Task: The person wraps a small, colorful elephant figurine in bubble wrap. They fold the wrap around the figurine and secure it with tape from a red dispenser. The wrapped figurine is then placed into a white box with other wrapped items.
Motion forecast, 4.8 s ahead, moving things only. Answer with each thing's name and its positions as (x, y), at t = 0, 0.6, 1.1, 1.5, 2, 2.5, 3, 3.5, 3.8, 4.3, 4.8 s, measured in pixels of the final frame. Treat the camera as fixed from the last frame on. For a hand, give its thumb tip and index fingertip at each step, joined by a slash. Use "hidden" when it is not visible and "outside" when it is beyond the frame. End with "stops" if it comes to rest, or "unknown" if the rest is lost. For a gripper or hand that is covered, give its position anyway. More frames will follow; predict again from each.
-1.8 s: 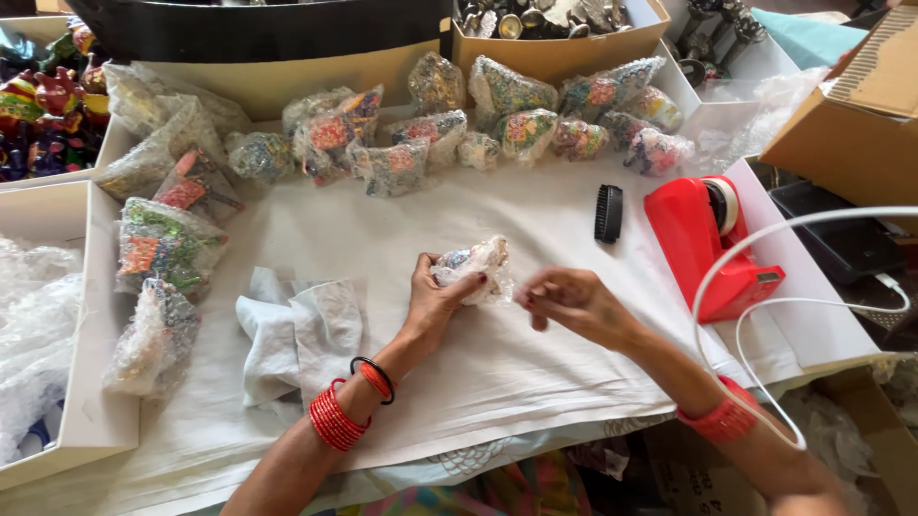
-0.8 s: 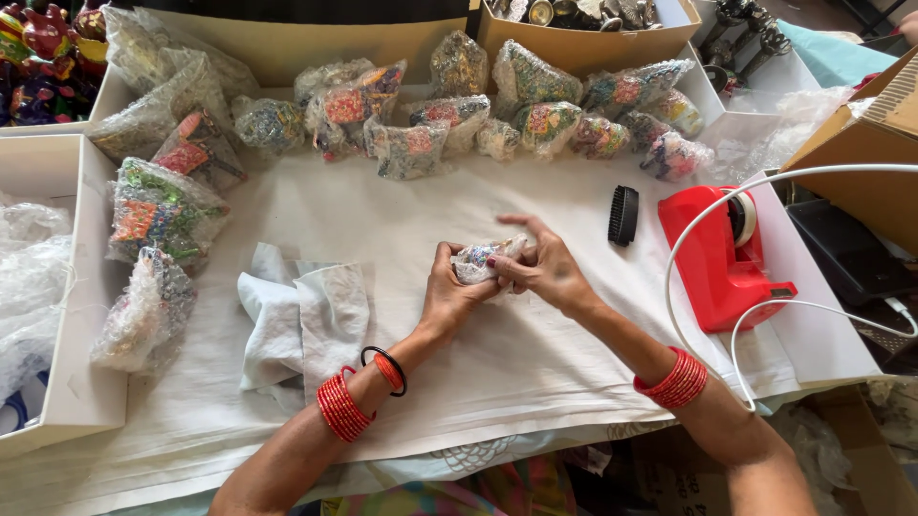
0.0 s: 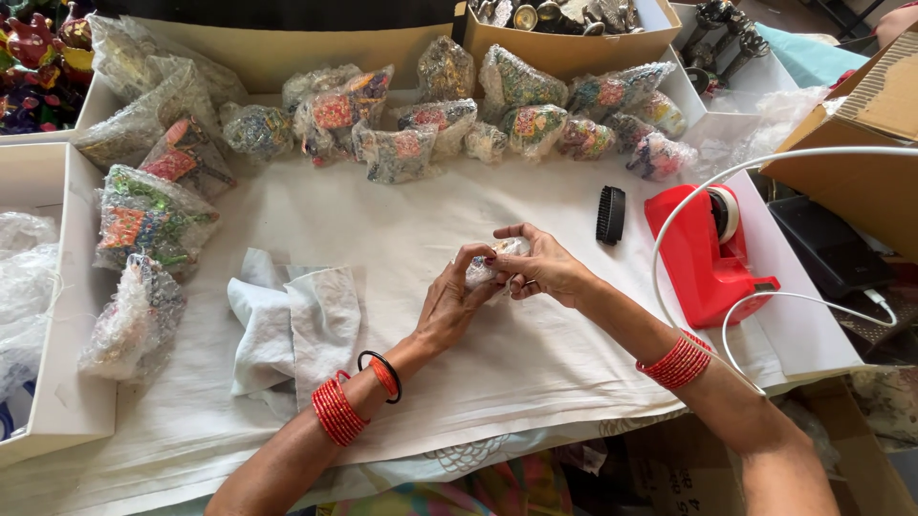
left hand: (501, 281)/(489, 250) (501, 284)/(488, 256) (492, 274)/(485, 251) (477, 258)/(471, 243) (474, 257)/(457, 237) (492, 268)/(480, 249) (498, 269)/(485, 248) (503, 281)/(488, 250) (504, 279)/(489, 249) (510, 288)/(490, 254) (504, 284)/(483, 251)
right hand: (494, 256)/(500, 236) (504, 265)/(503, 239) (498, 270)/(506, 244) (507, 273)/(523, 231) (638, 264)/(626, 247) (529, 313)/(519, 293) (520, 296)/(516, 282) (518, 288)/(529, 269) (521, 285)/(536, 262) (525, 283)/(531, 268) (708, 258)/(700, 250)

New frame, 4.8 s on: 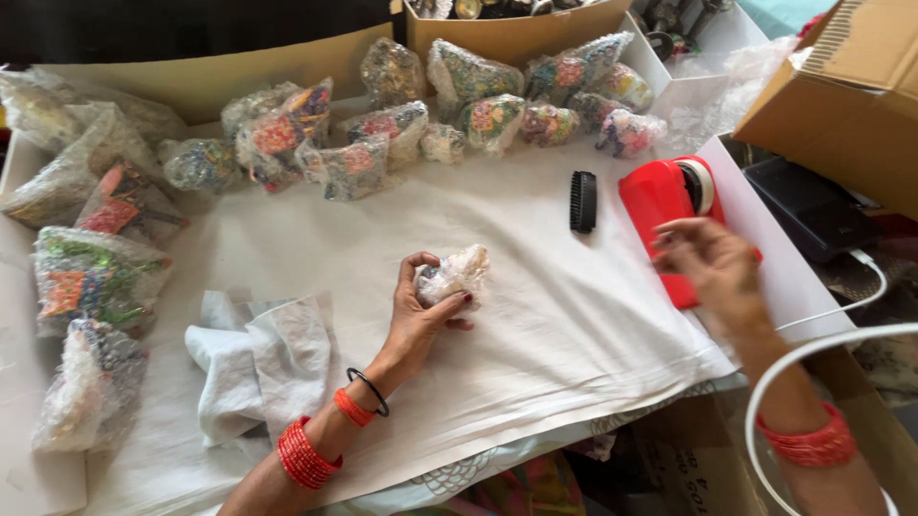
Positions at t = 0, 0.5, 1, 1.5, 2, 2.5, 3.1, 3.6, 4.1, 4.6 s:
piece of clear tape: hidden hidden (744, 231) (743, 271) (731, 281) (713, 294) (469, 293) hidden hidden hidden
right hand: (669, 241)/(661, 234) (755, 264)/(755, 249) (764, 249)/(755, 243) (760, 284)/(749, 281) (747, 283)/(736, 282) (730, 303)/(717, 300) (483, 300)/(473, 298) (471, 296)/(462, 290) (471, 296)/(468, 270) (470, 295)/(479, 276)

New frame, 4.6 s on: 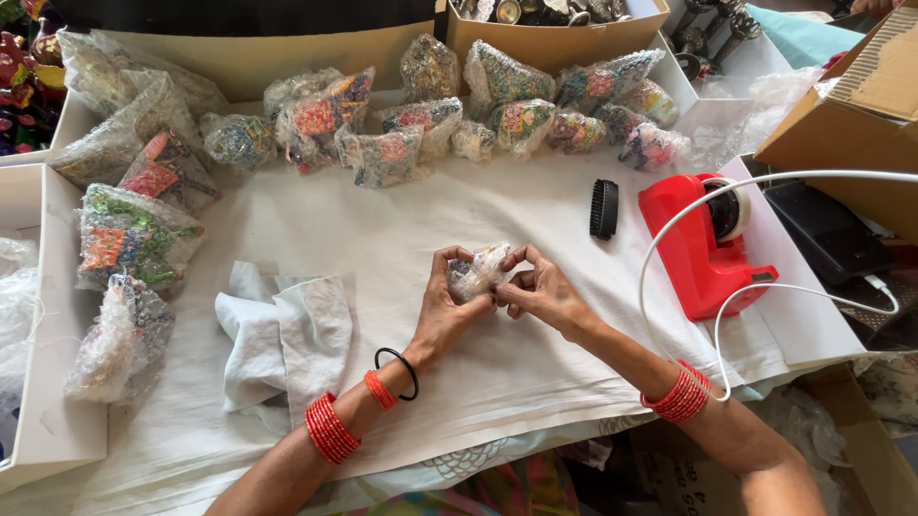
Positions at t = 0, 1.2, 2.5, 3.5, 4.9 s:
bubble-wrapped elephant figurine: (479, 272) (475, 265) (484, 221) (452, 249) (246, 194)
left hand: (492, 298)/(469, 258) (487, 285)/(462, 253) (446, 213)/(442, 207) (432, 255)/(420, 235) (256, 217)/(190, 147)
right hand: (496, 288)/(505, 271) (493, 279)/(505, 259) (486, 250)/(474, 218) (471, 273)/(477, 227) (286, 221)/(281, 173)

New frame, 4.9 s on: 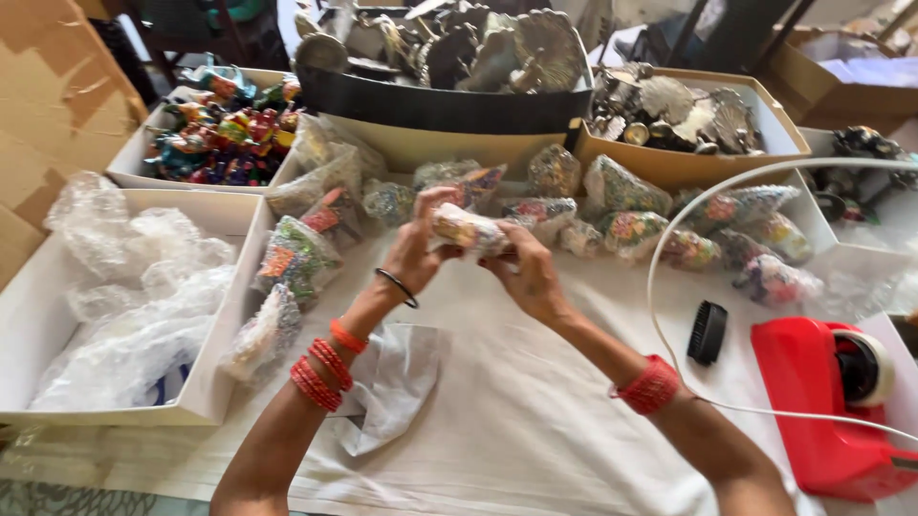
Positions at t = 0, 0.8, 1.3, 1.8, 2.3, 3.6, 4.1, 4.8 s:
bubble-wrapped elephant figurine: (466, 232) (431, 223) (434, 225) (437, 220) (440, 191) (472, 193) (447, 202) (428, 222)
left hand: (467, 251)/(449, 190) (425, 240)/(401, 202) (430, 241)/(403, 197) (437, 235)/(419, 209) (445, 220)/(424, 186) (456, 208)/(452, 200) (462, 222)/(420, 176) (434, 238)/(414, 213)
right hand: (483, 261)/(493, 224) (453, 237)/(449, 212) (457, 244)/(455, 218) (456, 246)/(455, 223) (471, 219)/(467, 188) (487, 222)/(494, 166) (465, 225)/(473, 174) (451, 266)/(454, 217)

